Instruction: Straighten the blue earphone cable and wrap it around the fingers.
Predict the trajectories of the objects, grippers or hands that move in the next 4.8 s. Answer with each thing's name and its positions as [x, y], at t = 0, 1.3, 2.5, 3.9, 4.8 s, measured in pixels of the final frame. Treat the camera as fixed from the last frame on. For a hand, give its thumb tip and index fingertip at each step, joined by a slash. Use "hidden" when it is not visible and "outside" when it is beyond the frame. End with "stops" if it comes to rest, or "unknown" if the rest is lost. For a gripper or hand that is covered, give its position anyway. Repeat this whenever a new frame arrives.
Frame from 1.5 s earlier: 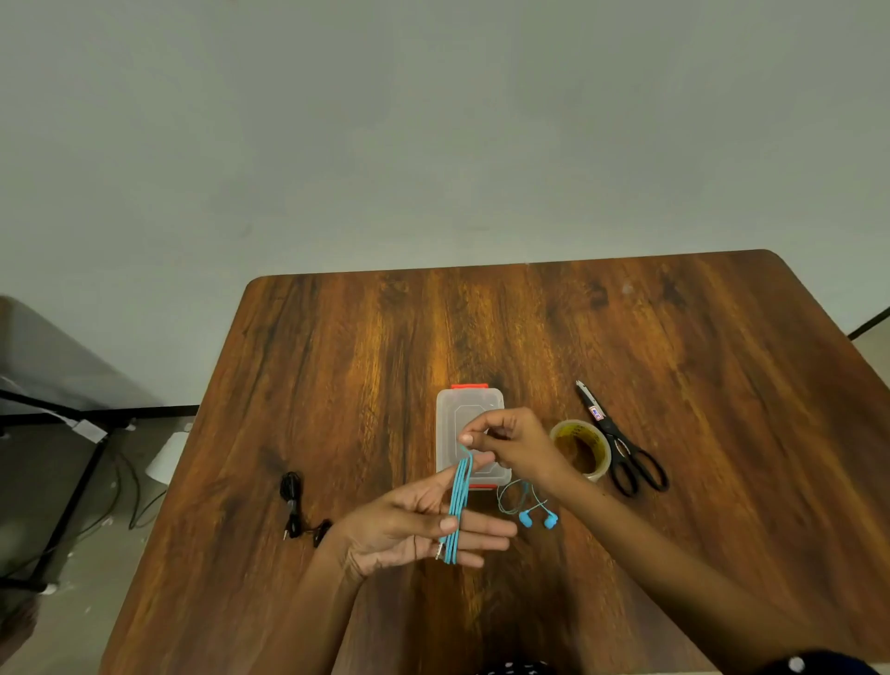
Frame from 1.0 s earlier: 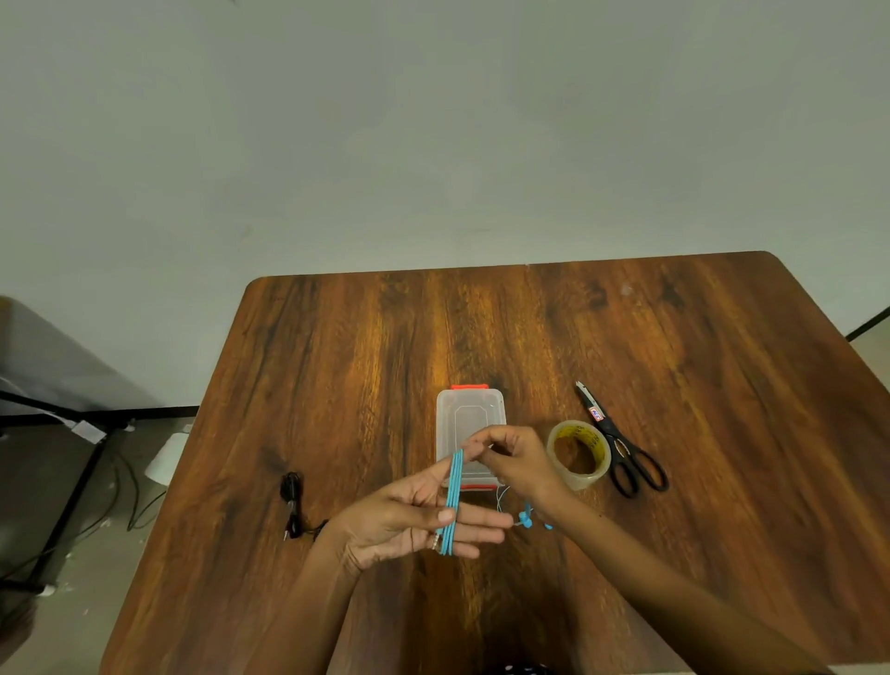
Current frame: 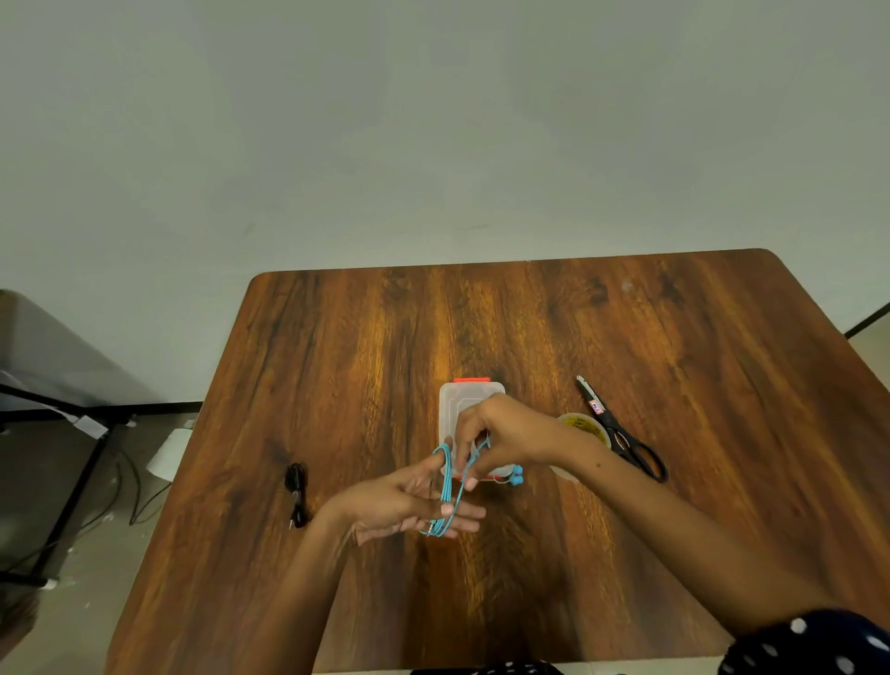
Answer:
blue earphones: [448, 490] [440, 483] [435, 477] [459, 540] [457, 481]
left hand: [458, 513]/[479, 461] [452, 499]/[474, 441] [448, 498]/[459, 442] [467, 558]/[506, 516] [459, 488]/[469, 508]
right hand: [460, 479]/[453, 465] [458, 439]/[451, 437] [449, 489]/[441, 481] [481, 493]/[456, 499] [462, 456]/[454, 453]

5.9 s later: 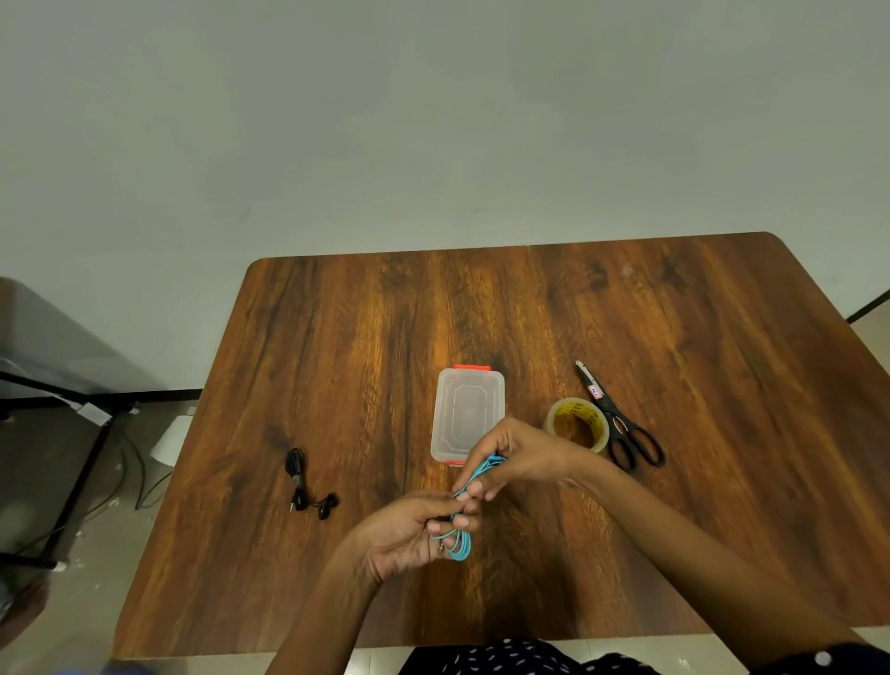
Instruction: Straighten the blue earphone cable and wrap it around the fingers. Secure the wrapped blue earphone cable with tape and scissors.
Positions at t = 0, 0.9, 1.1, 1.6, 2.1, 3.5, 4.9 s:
blue earphones: [464, 509] [471, 477] [473, 485] [474, 485] [458, 484] [436, 464] [469, 429]
left hand: [481, 499]/[483, 502] [475, 463]/[488, 475] [478, 478]/[494, 485] [494, 481]/[497, 484] [464, 477]/[477, 481] [439, 460]/[453, 455] [475, 425]/[484, 425]
right hand: [469, 484]/[453, 477] [474, 452]/[463, 447] [475, 459]/[465, 454] [476, 460]/[462, 453] [483, 430]/[473, 420] [443, 465]/[437, 448] [567, 441]/[563, 431]

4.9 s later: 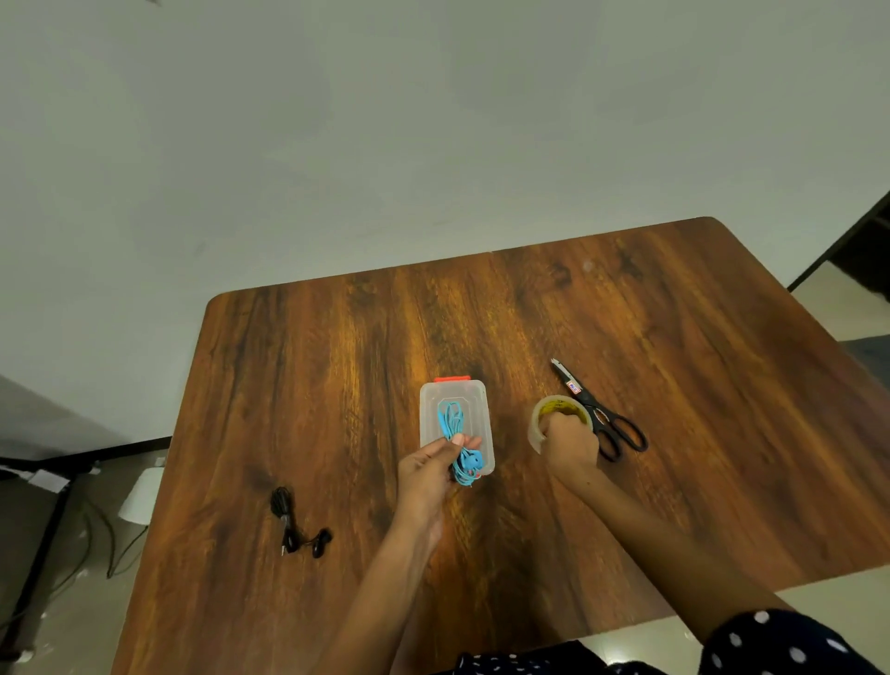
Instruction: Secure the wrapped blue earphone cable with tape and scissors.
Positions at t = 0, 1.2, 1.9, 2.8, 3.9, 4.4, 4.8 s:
blue earphones: [459, 443] [566, 444] [571, 447] [570, 458] [568, 457] [563, 426] [550, 395]
roll of clear tape: [559, 423] [560, 409] [562, 408] [564, 412] [567, 407] stops
left hand: [465, 439]/[474, 436] [550, 443]/[550, 395] [557, 440]/[555, 386] [557, 453]/[565, 403] [560, 455]/[559, 453] [571, 425]/[578, 422] [564, 392]/[552, 384]
right hand: [555, 439]/[549, 430] [548, 399]/[545, 394] [555, 386]/[552, 390] [562, 382]/[562, 387] [572, 388]/[581, 397] [569, 386]/[576, 392] [551, 388]/[562, 396]

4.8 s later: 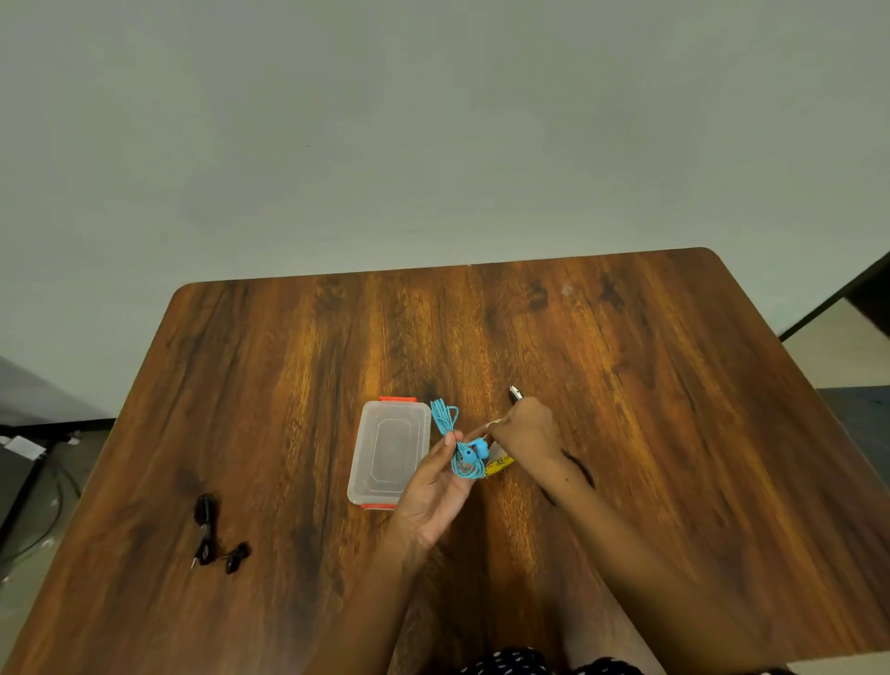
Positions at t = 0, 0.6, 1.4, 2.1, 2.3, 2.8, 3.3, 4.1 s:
blue earphones: [459, 443] [433, 448] [416, 473] [415, 482] [415, 483] [418, 486] stops
black-handled scissors: [544, 443] [544, 443] [559, 454] [577, 522] [576, 544] [534, 538] [521, 527] [506, 526]
left hand: [469, 443]/[468, 429] [440, 443]/[439, 428] [423, 466]/[425, 457] [423, 471]/[423, 461] [422, 473]/[424, 460] [427, 478]/[428, 463] [427, 481]/[429, 471] [426, 486]/[427, 474]
right hand: [489, 423]/[501, 433] [493, 441]/[486, 448] [557, 462]/[553, 479] [587, 501]/[551, 548] [592, 518]/[556, 580] [550, 520]/[512, 578] [537, 510]/[509, 562] [518, 528]/[506, 570]

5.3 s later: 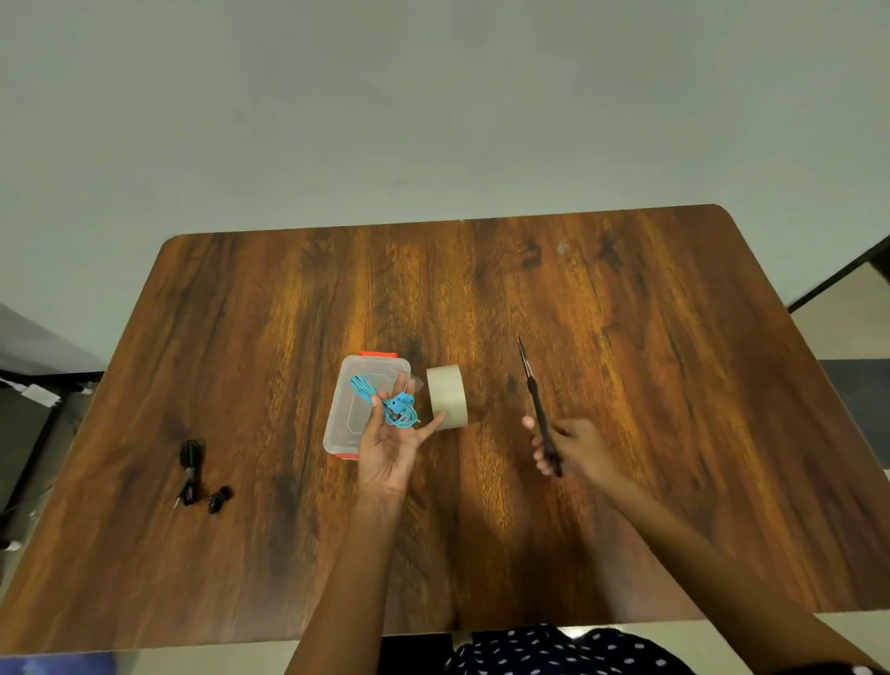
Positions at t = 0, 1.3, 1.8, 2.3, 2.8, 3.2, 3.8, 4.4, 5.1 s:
blue earphones: [388, 404] [354, 426] [348, 444] [348, 458] [340, 425] [341, 421] [347, 422] [356, 422] [365, 425]
roll of clear tape: [446, 397] [465, 379] [456, 400] [433, 402] stops
black-handled scissors: [538, 406] [514, 402] stops
cut piece of clear tape: [414, 384] [399, 399] [398, 419] [409, 435] [380, 404] [371, 384] [358, 411] [359, 419] [367, 420]
left hand: [386, 395]/[386, 375] [352, 417]/[374, 388] [347, 435]/[370, 406] [349, 454]/[377, 423] [336, 411]/[357, 397] [344, 416]/[364, 405] [344, 417]/[359, 402] [352, 419]/[371, 404] [360, 419]/[380, 406]
right hand: [526, 420]/[534, 446] [474, 406]/[467, 382] [454, 406]/[446, 398] [405, 429]/[404, 422] [389, 404]/[389, 396] [374, 396]/[381, 380] [360, 411]/[374, 405] [358, 414]/[372, 413] [369, 415]/[382, 414]

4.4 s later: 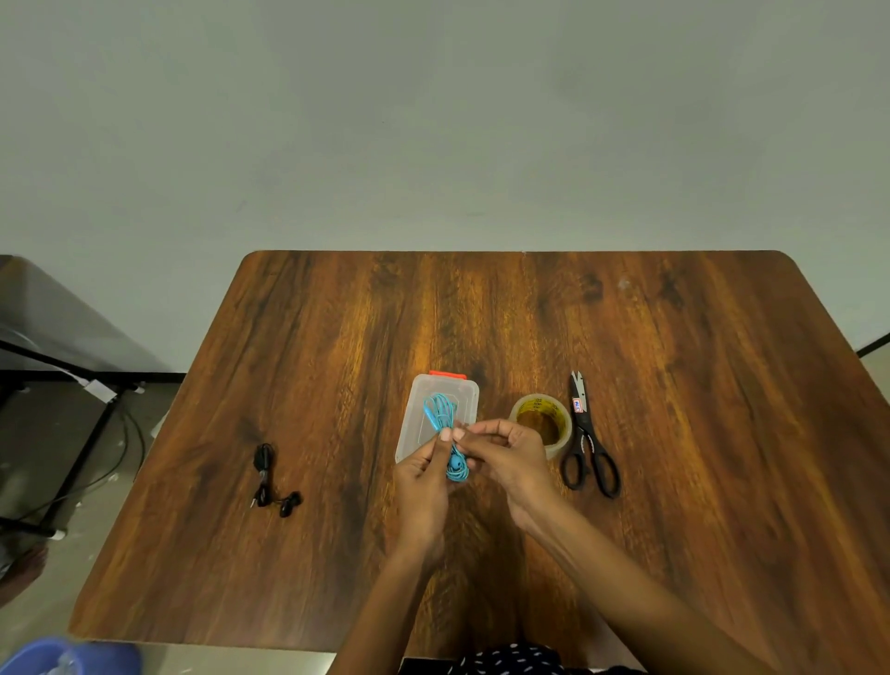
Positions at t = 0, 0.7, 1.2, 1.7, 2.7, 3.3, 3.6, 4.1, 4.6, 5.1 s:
blue earphones: [449, 438] [456, 441] [457, 446] [468, 444] [463, 448] [463, 448] [463, 451] [469, 453] [467, 452] [464, 459]
left hand: [448, 434]/[462, 422] [452, 436]/[468, 424] [451, 443]/[467, 432] [459, 442]/[473, 430] [459, 449]/[461, 439] [456, 443]/[470, 438] [455, 446]/[469, 440] [463, 447]/[474, 448] [461, 446]/[461, 441] [463, 448]/[467, 448]
right hand: [453, 431]/[462, 431] [461, 433]/[472, 433] [461, 440]/[469, 432] [468, 440]/[469, 434] [475, 444]/[468, 435] [478, 449]/[467, 434] stops

